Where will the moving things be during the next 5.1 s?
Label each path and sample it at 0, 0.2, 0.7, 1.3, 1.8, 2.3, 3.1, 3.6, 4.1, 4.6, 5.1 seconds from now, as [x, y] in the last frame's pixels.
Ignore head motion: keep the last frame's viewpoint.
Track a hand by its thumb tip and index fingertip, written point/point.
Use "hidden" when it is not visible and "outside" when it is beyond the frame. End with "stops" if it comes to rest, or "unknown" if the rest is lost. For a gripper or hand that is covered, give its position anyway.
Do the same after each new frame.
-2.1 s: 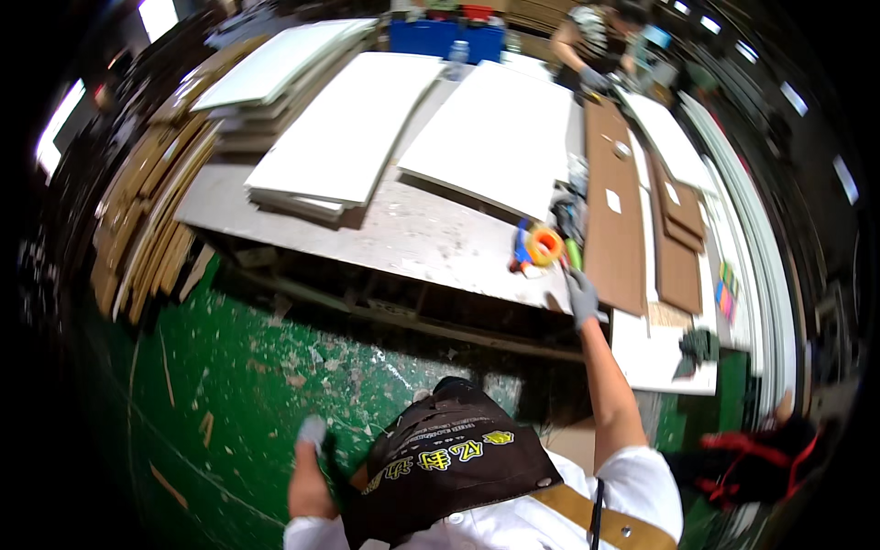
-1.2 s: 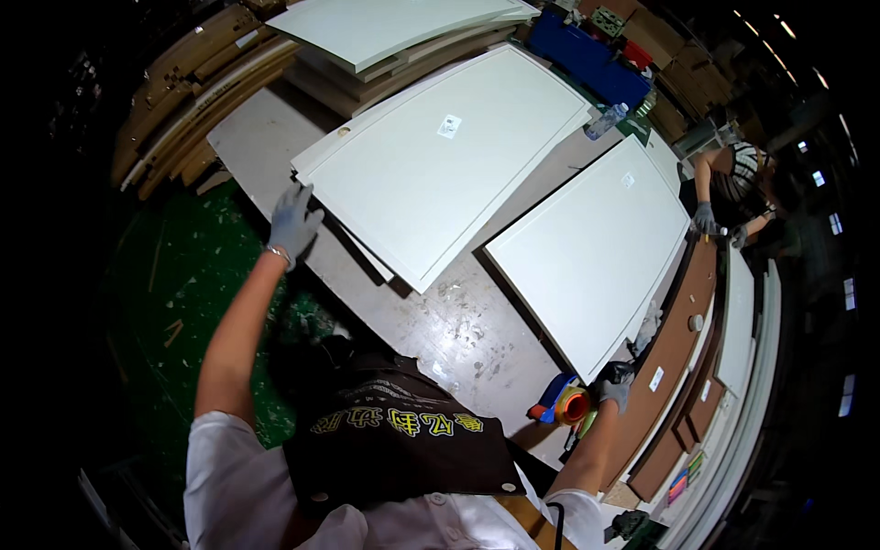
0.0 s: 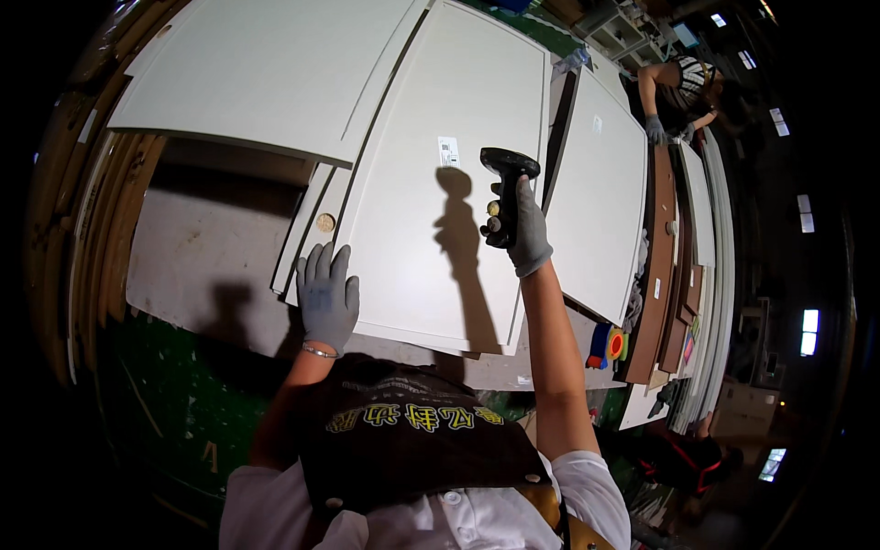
black handheld barcode scanner: [506, 192] [501, 184] [499, 178] [496, 181] [496, 179] [509, 178] [557, 340] [550, 317] stops
right hand: [527, 175]/[493, 188] [523, 169]/[487, 183] [519, 162]/[484, 174] [516, 165]/[482, 177] [517, 164]/[482, 176] [531, 174]/[500, 178] [543, 335]/[556, 342] [538, 320]/[556, 323] [490, 300]/[498, 295] stops

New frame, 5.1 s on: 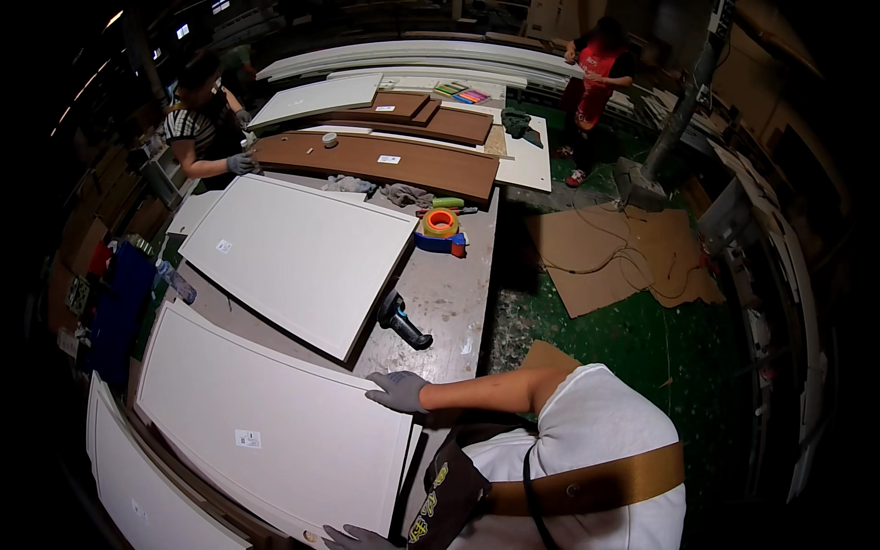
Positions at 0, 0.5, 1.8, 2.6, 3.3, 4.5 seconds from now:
black handheld barcode scanner: [400, 323] [400, 323] [400, 323] [400, 323] [394, 321] [432, 264]
white framed door panel with label: [272, 433] [272, 433] [275, 430] [308, 447] [296, 453] [276, 428]
left hand: [345, 529]/[326, 533] [347, 529]/[324, 537] [348, 524]/[326, 530] outside [438, 477]/[418, 478] [358, 360]/[332, 363]
right hand: [370, 396]/[373, 379] [372, 396]/[376, 379] [378, 356]/[394, 363] [427, 403]/[433, 408] [414, 352]/[404, 349] [411, 233]/[405, 218]

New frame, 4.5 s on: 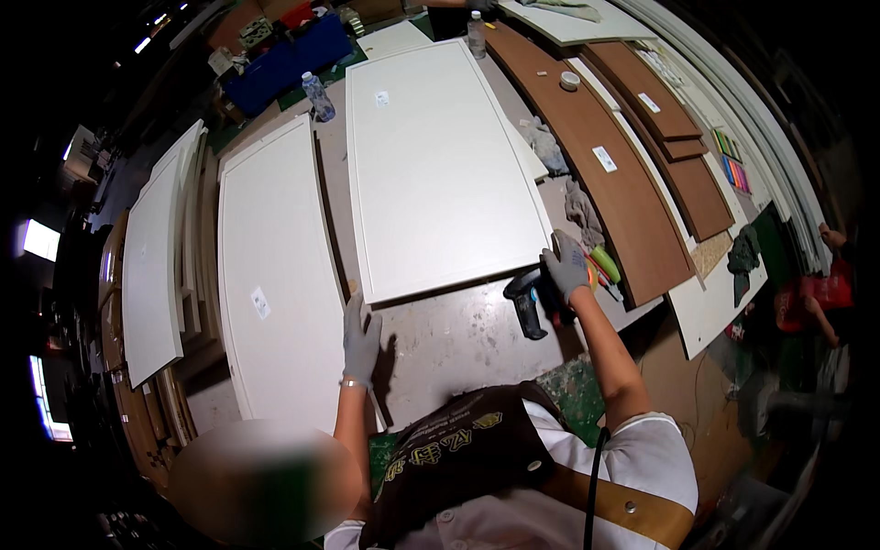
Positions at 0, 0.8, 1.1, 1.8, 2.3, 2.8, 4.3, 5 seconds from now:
white framed door panel with label: [279, 296] [279, 296] [279, 296] [279, 296] [298, 308] [295, 292] [446, 463] [477, 480]
wide white framed door panel with label: [437, 172] [446, 133] [454, 146] [438, 114] stops
left hand: [375, 317]/[357, 296] [418, 237]/[402, 231] [407, 205]/[417, 206] [339, 304]/[317, 285] [279, 423]/[257, 419] [266, 414]/[254, 403] [406, 542]/[410, 537] outside
right hand: [546, 252]/[558, 231] [561, 158]/[564, 153] [547, 154]/[546, 145] [493, 273]/[484, 265] [414, 334]/[414, 319] [368, 372]/[375, 367] [537, 494]/[538, 484] [554, 501]/[557, 488]

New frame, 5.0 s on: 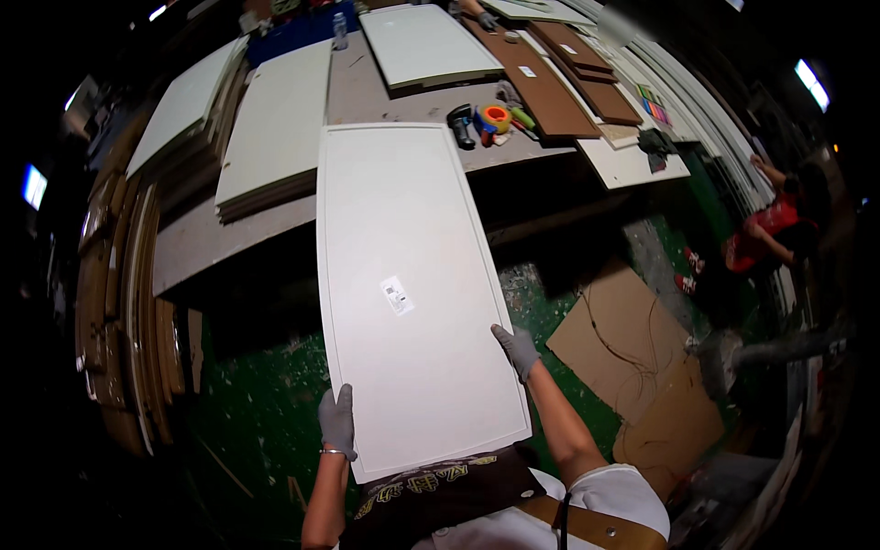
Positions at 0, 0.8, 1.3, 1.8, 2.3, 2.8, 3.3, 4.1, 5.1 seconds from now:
white framed door panel with label: [410, 289] [410, 241] [408, 234] [404, 220] [405, 214] [415, 215] [410, 219] [427, 225] [310, 206]
left hand: [346, 385]/[350, 390] [344, 319]/[353, 328] [344, 307]/[353, 315] [342, 290]/[352, 298] [342, 297]/[353, 310] [352, 303]/[363, 318] [350, 307]/[362, 320] [341, 284]/[347, 301] [254, 275]/[267, 282]
right hand: [493, 327]/[497, 329] [486, 278]/[492, 286] [474, 267]/[486, 279] [462, 241]/[472, 253] [464, 243]/[475, 254] [482, 242]/[491, 256] [475, 244]/[487, 255] [482, 286]/[493, 294] [364, 206]/[378, 218]

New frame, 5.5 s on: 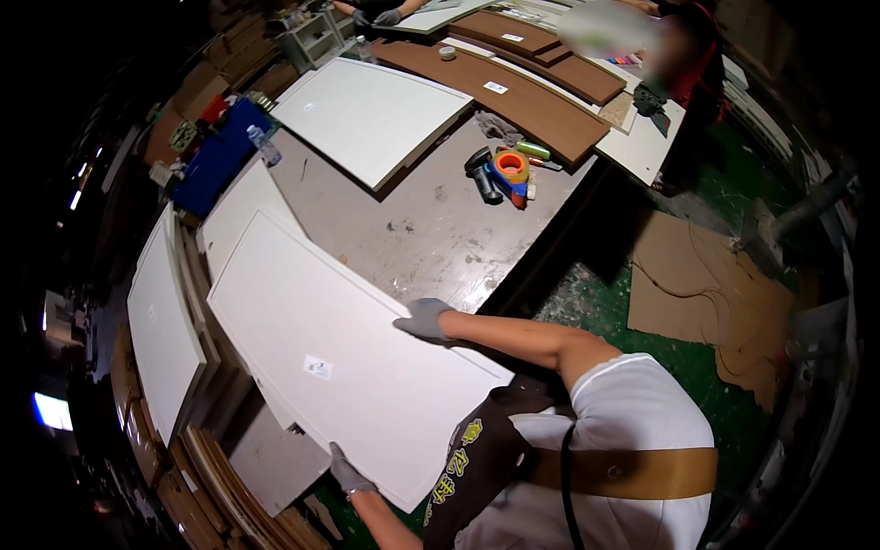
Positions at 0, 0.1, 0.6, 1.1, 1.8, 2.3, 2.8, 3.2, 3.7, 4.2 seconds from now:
white framed door panel with label: [337, 355] [321, 350] [308, 345] [280, 339] stops
wide white framed door panel with label: [371, 117] [371, 117] [371, 117] [371, 117] [371, 117] [378, 115] [393, 125] [417, 122] [456, 137] [483, 134]
left hand: [331, 443]/[346, 434] [309, 433]/[325, 428] [295, 429]/[283, 431] [366, 311]/[347, 312] [366, 214]/[346, 222] [353, 205]/[355, 219] [378, 225]/[381, 235] [381, 247]/[391, 256] [443, 278]/[443, 290] [507, 234]/[502, 244]
right hand: [395, 324]/[415, 319] [382, 323]/[398, 314] [514, 205]/[523, 200] [560, 169]/[559, 172] [551, 138]/[549, 149] [453, 106]/[457, 104] [457, 112]/[468, 109] [486, 117]/[491, 122] [554, 152]/[558, 157] [583, 130]/[584, 138]

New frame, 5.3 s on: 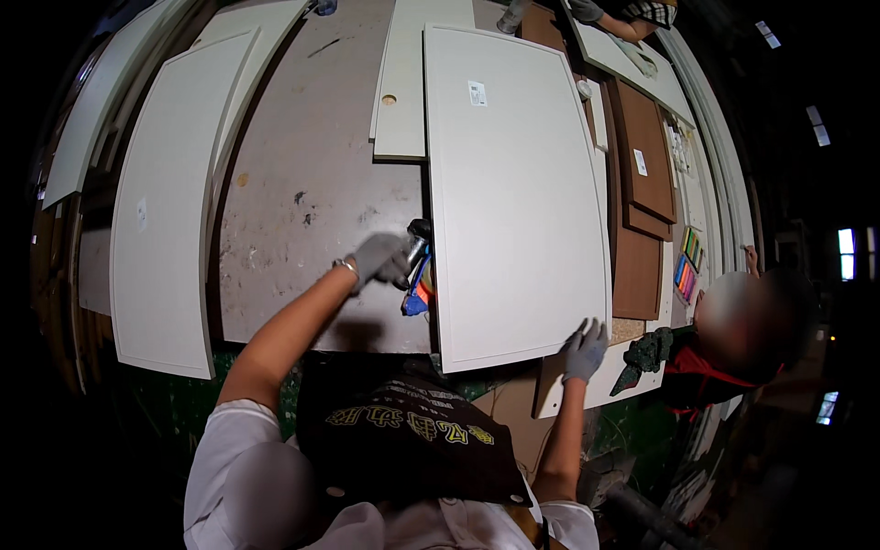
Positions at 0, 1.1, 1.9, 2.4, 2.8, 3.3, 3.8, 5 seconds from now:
wide white framed door panel with label: [516, 199] [516, 200] [469, 186] stops
narrow white panel with hinge holes: [401, 82] [329, 139] [355, 199] [462, 208] [503, 219] [547, 204] [559, 200] [559, 200]
narrow white panel with hinge holes: hidden [436, 35] [436, 35] [436, 35] [436, 35] [436, 35] [407, 52] [364, 55]
left hand: [407, 236]/[404, 252] [253, 262]/[266, 261] [286, 234]/[307, 241] [367, 233]/[369, 247] [447, 237]/[440, 248] [518, 269]/[507, 283] [412, 157]/[407, 123] [273, 178]/[263, 176]
right hand: [580, 332]/[594, 321] [425, 297]/[447, 273] [384, 232]/[405, 231] [488, 285]/[493, 275] [541, 271]/[548, 269] [574, 294]/[592, 282] [465, 250]/[473, 237] [338, 204]/[359, 183]

